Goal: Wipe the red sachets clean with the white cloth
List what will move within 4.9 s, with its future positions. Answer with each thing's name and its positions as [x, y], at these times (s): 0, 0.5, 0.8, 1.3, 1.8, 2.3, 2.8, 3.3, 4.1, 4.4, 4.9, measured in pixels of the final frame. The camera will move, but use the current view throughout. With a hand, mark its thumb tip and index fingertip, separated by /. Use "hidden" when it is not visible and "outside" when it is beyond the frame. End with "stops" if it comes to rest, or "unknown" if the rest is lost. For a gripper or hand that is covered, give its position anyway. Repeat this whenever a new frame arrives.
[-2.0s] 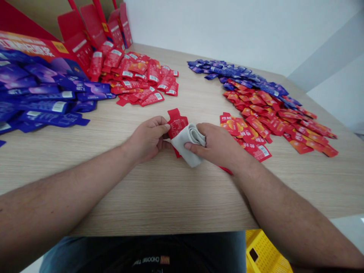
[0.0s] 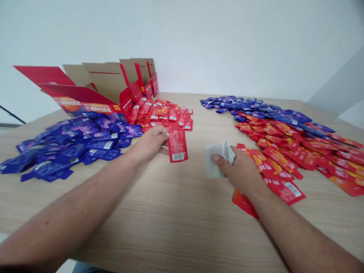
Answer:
folded white cloth: [218, 159] [212, 166] [211, 166] [193, 191] [192, 196] [193, 194] [196, 189] [207, 175] [207, 175] [205, 174] [208, 171]
red sachet: [243, 150] [243, 150] [243, 150] [243, 150] [252, 157] [229, 141] [192, 146] [200, 159] [199, 163] [199, 163] [199, 167]
left hand: [172, 137]/[168, 137] [140, 85]/[140, 84] [147, 93]/[147, 91] [219, 142]/[220, 141] [260, 171]/[253, 161] [223, 141]/[227, 135] [187, 146]/[188, 147] [199, 167]/[198, 162] [202, 166]/[195, 167] [202, 168]/[196, 168] [201, 169]/[195, 168]
right hand: [215, 157]/[219, 159] [211, 163]/[216, 166] [209, 163]/[215, 166] [190, 193]/[196, 184] [190, 193]/[187, 167] [191, 195]/[195, 186] [192, 190]/[198, 183] [205, 174]/[207, 169] [207, 169]/[212, 169] [206, 169]/[212, 169] [207, 166]/[213, 167]

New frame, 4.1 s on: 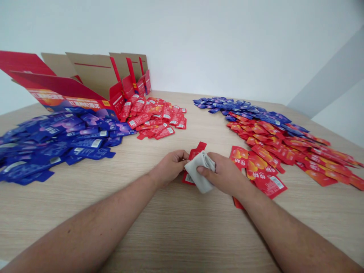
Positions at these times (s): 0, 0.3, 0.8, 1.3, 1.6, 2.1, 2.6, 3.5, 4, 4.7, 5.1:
folded white cloth: [200, 171] [199, 170] [202, 168] [206, 161] [206, 161] [200, 170] [197, 172] [199, 169] [199, 169] [210, 154] [199, 184]
red sachet: [193, 160] [193, 160] [192, 164] [193, 165] [193, 165] [193, 153] [193, 152] [192, 150] [191, 148] [197, 178] [193, 157]
left hand: [196, 163]/[189, 164] [196, 165]/[190, 165] [195, 166]/[189, 165] [194, 163]/[188, 163] [194, 164]/[188, 164] [193, 159]/[185, 160] [192, 159]/[184, 160] [192, 158]/[184, 159] [192, 158]/[184, 158] [198, 176]/[193, 175] [191, 163]/[184, 161]
right hand: [200, 165]/[205, 166] [200, 166]/[205, 166] [201, 163]/[206, 164] [203, 159]/[208, 162] [203, 160]/[207, 162] [201, 169]/[205, 168] [198, 170]/[202, 168] [198, 168]/[203, 167] [198, 168]/[203, 166] [208, 153]/[210, 152] [199, 186]/[201, 180]

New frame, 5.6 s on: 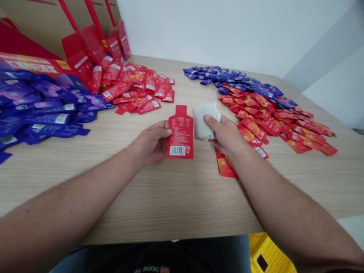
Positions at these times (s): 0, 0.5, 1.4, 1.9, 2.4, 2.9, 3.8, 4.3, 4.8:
folded white cloth: [205, 121] [190, 135] [198, 127] [191, 134] [186, 143] [189, 160] [185, 162] [200, 126] [194, 133]
red sachet: [180, 136] [175, 144] [182, 139] [181, 142] [180, 148] [181, 132] [180, 133] [172, 131] hidden
left hand: [175, 135]/[171, 133] [186, 138]/[185, 132] [181, 131]/[177, 135] [179, 133]/[173, 136] [180, 137]/[173, 137] [176, 131]/[169, 132] [176, 134]/[168, 134] [166, 122]/[159, 123] unknown
right hand: [203, 115]/[201, 117] [186, 132]/[189, 131] [196, 122]/[198, 124] [189, 133]/[195, 133] [185, 141]/[191, 140] [186, 160]/[190, 154] [182, 161]/[188, 154] [198, 123]/[204, 126] [194, 129]/[198, 132]

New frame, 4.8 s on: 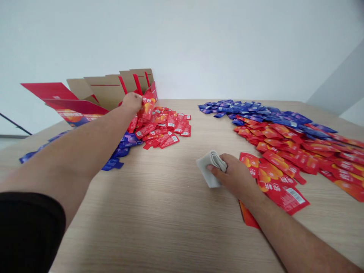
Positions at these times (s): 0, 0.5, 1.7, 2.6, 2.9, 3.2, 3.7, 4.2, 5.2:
folded white cloth: [211, 168] [209, 167] [257, 135] [202, 202] [202, 186] [205, 183] [209, 176] [211, 173] [208, 175]
red sachet: [250, 165] [250, 165] [249, 164] [195, 170] [197, 171] [197, 178] [197, 183] [199, 182] [200, 181]
right hand: [211, 165]/[215, 167] [210, 163]/[216, 165] [260, 132]/[258, 135] [199, 207]/[203, 193] [199, 188]/[205, 179] [202, 178]/[206, 172] [207, 172]/[209, 169] stops

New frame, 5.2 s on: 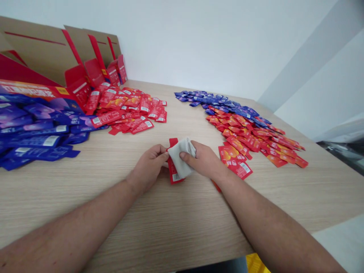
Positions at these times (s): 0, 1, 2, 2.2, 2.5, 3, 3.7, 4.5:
folded white cloth: [182, 158] [185, 154] [172, 177] [181, 177] [187, 154] [180, 164] [188, 150] [180, 158]
red sachet: [174, 164] [178, 170] [172, 150] [171, 149] [180, 178] [173, 168] [177, 180] hidden
left hand: [173, 155]/[169, 158] [175, 158]/[171, 160] [167, 152]/[161, 154] [166, 150]/[161, 152] [174, 165]/[172, 166] [172, 160]/[167, 158] [176, 165]/[171, 163] unknown
right hand: [180, 156]/[183, 155] [183, 152]/[186, 150] [173, 173]/[179, 167] [177, 175]/[182, 169] [184, 151]/[188, 149] [176, 164]/[180, 158] [185, 149]/[189, 147] [176, 154]/[179, 154]

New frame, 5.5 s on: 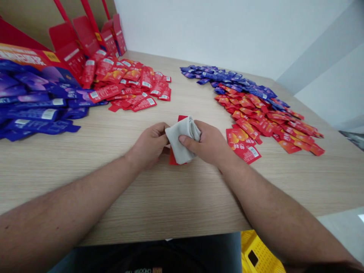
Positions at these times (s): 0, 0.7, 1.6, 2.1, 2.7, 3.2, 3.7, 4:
folded white cloth: [183, 140] [195, 126] [193, 130] [187, 135] [231, 104] [232, 101] [225, 107] [186, 139]
red sachet: [176, 147] [181, 157] [134, 93] [101, 34] hidden hidden hidden hidden
red sachet: [225, 162] [225, 162] [225, 162] [225, 162] [225, 162] [232, 161] [213, 159] [169, 163]
left hand: [178, 136]/[171, 136] [182, 145]/[176, 146] [129, 84]/[126, 83] [98, 33]/[94, 31] [181, 113]/[179, 113] [219, 145]/[207, 141] [190, 138]/[186, 137] [173, 140]/[171, 137]
right hand: [179, 138]/[186, 135] [190, 124]/[197, 124] [191, 126]/[198, 130] [187, 132]/[193, 135] [231, 100]/[232, 103] [235, 98]/[236, 101] [228, 103]/[228, 103] [186, 138]/[192, 135]

